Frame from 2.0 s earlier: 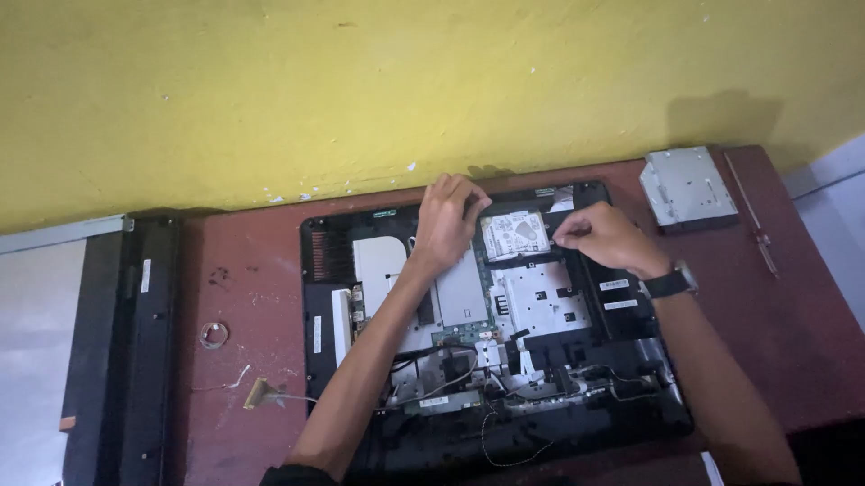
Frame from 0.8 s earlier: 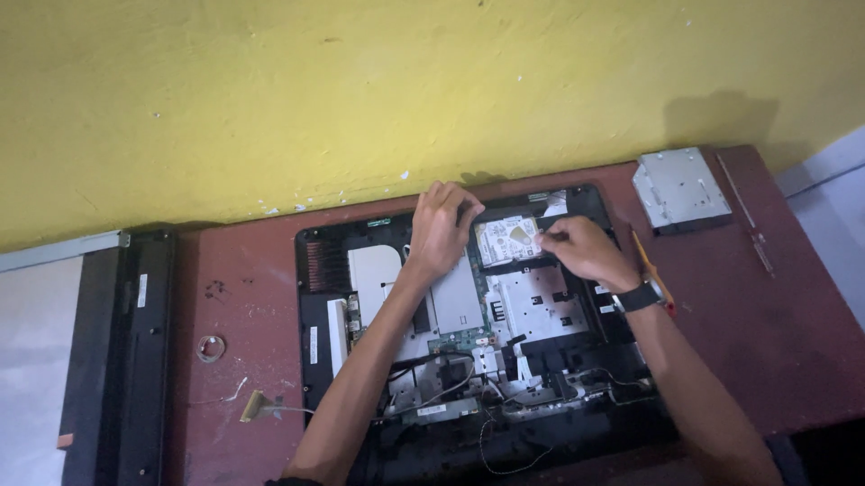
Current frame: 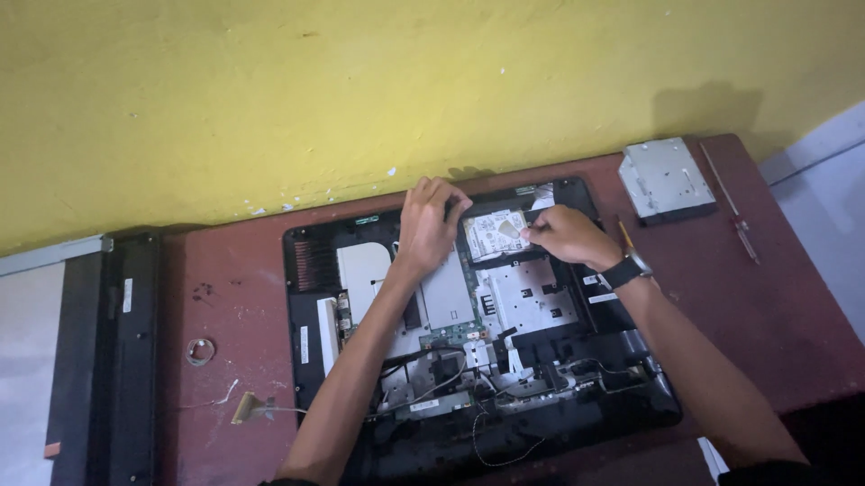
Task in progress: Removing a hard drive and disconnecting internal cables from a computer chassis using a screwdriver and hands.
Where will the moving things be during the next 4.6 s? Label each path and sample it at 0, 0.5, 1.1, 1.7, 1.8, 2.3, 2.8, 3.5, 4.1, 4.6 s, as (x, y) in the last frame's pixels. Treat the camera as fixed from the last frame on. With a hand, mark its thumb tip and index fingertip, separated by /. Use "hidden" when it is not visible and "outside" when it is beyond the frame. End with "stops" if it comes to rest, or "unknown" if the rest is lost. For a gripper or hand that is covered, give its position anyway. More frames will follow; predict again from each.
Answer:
hard drive with white label: (496, 235) (500, 236) (501, 234) (510, 228) (512, 228) (599, 180) (741, 267) (706, 254) (693, 251) (693, 251)
left hand: (469, 204)/(464, 206) (468, 205)/(460, 207) (467, 204)/(461, 205) (466, 203)/(460, 204) (466, 203)/(460, 205) (465, 200)/(461, 202) (482, 196)/(479, 200) (469, 204)/(465, 204) (632, 271)/(626, 266) (627, 274)/(622, 273)
right hand: (528, 235)/(536, 237) (530, 234)/(537, 236) (530, 233)/(534, 235) (525, 225)/(531, 222) (526, 221)/(533, 216) (628, 201)/(620, 178) (751, 286)/(774, 272) (691, 281)/(742, 263) (655, 281)/(663, 267) (650, 276)/(649, 272)

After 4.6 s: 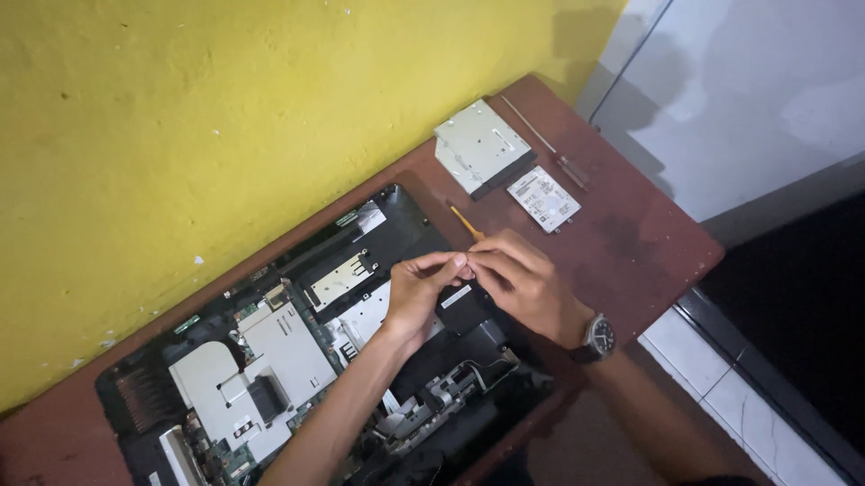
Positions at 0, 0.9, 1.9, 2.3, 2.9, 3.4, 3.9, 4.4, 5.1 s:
left hand: (468, 258)/(468, 256) (471, 274)/(466, 266) (491, 284)/(484, 262) (480, 289)/(477, 269) (434, 297)/(435, 281) (382, 270)/(385, 262) stops
right hand: (469, 262)/(464, 260) (558, 187)/(549, 180) (487, 282)/(481, 273) (556, 193)/(561, 165) (556, 202)/(564, 180) (548, 192)/(547, 168) (568, 183)/(563, 179) (563, 197)/(560, 190) (551, 198)/(546, 159)

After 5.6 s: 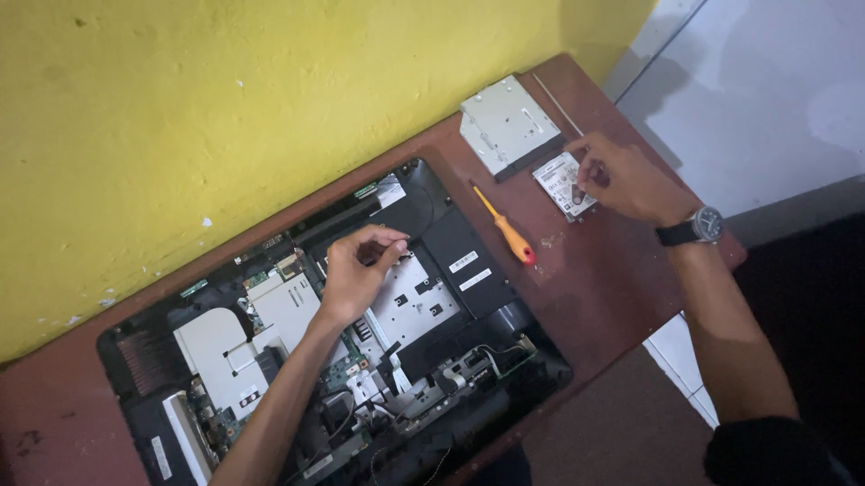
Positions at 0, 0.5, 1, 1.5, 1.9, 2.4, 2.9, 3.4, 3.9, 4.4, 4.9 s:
orange screwdriver with red cap: (504, 225) (504, 225) (504, 225) (504, 225) (504, 225) (504, 225) (504, 225) (504, 225) (504, 225) (507, 209) (457, 223)
left hand: (405, 245)/(408, 237) (404, 245)/(407, 238) (404, 245)/(407, 237) (403, 244)/(406, 236) (403, 244)/(406, 235) (403, 245)/(407, 238) (391, 234)/(395, 226) (333, 277)/(331, 267) (296, 312)/(294, 294) (309, 399)/(266, 344) (303, 390)/(267, 344)
right hand: (585, 189)/(571, 155) (578, 190)/(569, 156) (588, 190)/(573, 162) (590, 191)/(577, 168) (591, 197)/(577, 168) (579, 192)/(572, 166) (572, 194)/(570, 166) (462, 234)/(457, 231) (413, 264)/(396, 260) (529, 224)/(536, 201) (503, 236)/(493, 214)

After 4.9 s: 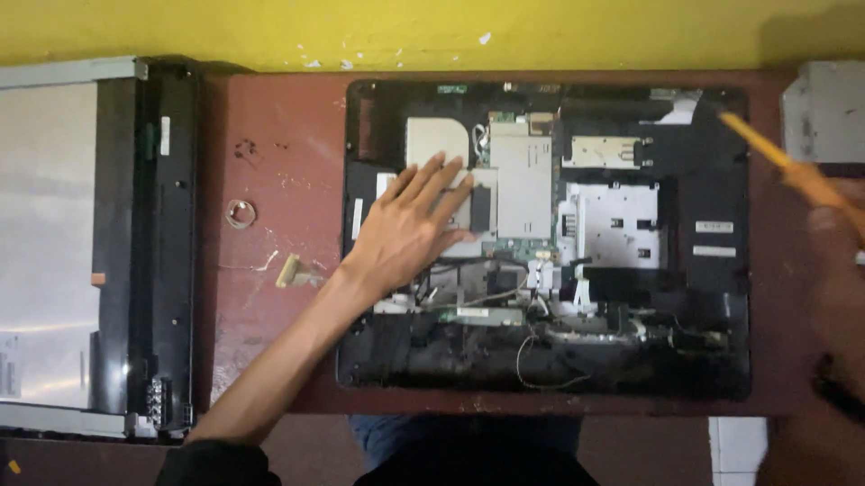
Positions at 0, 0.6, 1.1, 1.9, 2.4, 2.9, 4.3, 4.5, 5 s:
orange screwdriver with red cap: (800, 173) (667, 372) (656, 379) (646, 398) (590, 344) (574, 327) (547, 336) stops
left hand: (474, 237)/(471, 177) (494, 405)/(510, 378) (490, 397)/(491, 377) (424, 377)/(431, 347) (417, 373)/(429, 339) (470, 359)/(484, 328) (504, 327)/(539, 310) stops
right hand: (809, 217)/(800, 189) (684, 372)/(745, 330) (699, 374)/(749, 346) (664, 377)/(738, 377) (609, 327)/(666, 330) (585, 316)/(623, 311) (547, 330)/(561, 322) (549, 332)/(565, 321) (553, 340)/(571, 326)

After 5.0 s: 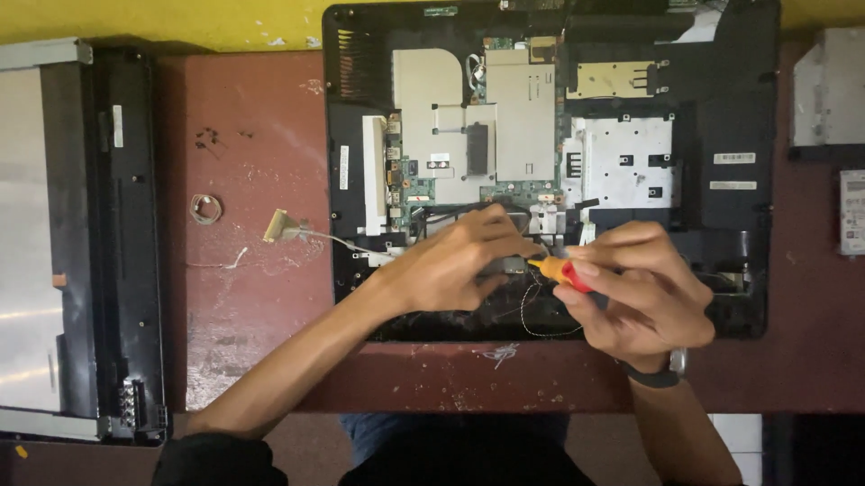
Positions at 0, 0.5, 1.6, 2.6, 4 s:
right hand: (559, 284)/(579, 266) (563, 278)/(586, 270) (572, 298)/(584, 282) (572, 294)/(583, 283) (580, 291)/(586, 279)

